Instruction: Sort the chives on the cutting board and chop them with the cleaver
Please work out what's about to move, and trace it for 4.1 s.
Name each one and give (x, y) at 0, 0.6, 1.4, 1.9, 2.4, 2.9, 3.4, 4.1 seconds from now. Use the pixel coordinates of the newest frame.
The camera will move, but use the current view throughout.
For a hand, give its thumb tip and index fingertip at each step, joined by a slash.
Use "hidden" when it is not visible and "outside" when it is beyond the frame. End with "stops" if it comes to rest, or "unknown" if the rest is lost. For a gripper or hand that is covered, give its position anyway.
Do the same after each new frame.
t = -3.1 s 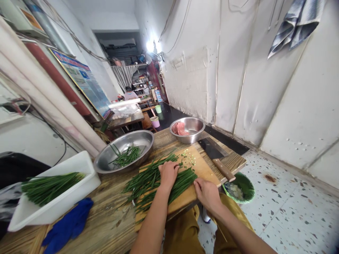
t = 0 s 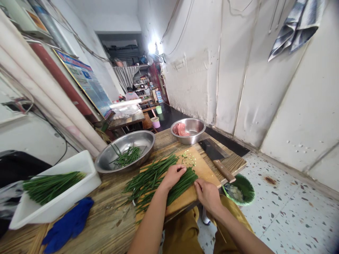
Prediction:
left hand: (187, 169)/(187, 172) (184, 166)/(185, 165) (183, 166)/(186, 165) (184, 167)/(186, 165) (183, 166)/(186, 164) (184, 167)/(186, 166) (184, 170)/(189, 170) (179, 165)/(181, 165)

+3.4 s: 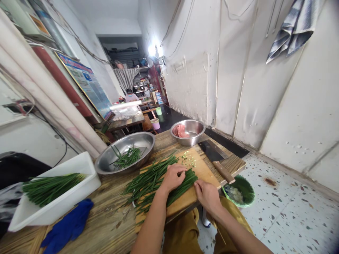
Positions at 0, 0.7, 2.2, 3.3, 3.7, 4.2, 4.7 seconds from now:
left hand: (184, 171)/(188, 171) (179, 166)/(181, 166) (183, 167)/(186, 168) stops

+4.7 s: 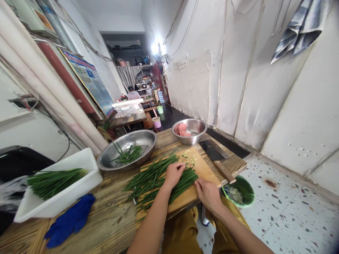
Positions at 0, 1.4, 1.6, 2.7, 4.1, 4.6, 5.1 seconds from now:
left hand: (184, 166)/(186, 166) (176, 167)/(177, 170) (180, 165)/(182, 166) (182, 168)/(184, 167) (182, 165)/(185, 169) (183, 165)/(186, 170) (184, 166)/(187, 166)

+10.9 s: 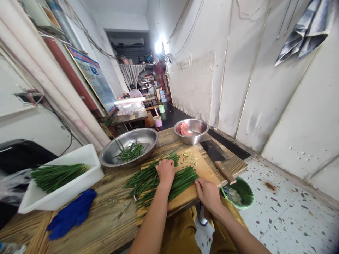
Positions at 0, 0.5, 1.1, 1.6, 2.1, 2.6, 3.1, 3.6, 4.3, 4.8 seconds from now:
left hand: (172, 164)/(174, 165) (178, 164)/(179, 164) (184, 166)/(186, 165) (185, 166)/(187, 164) (186, 168)/(189, 168) (174, 166)/(177, 165) (179, 164)/(181, 163) (177, 162)/(179, 161) (184, 165)/(187, 163) (184, 165)/(186, 165)

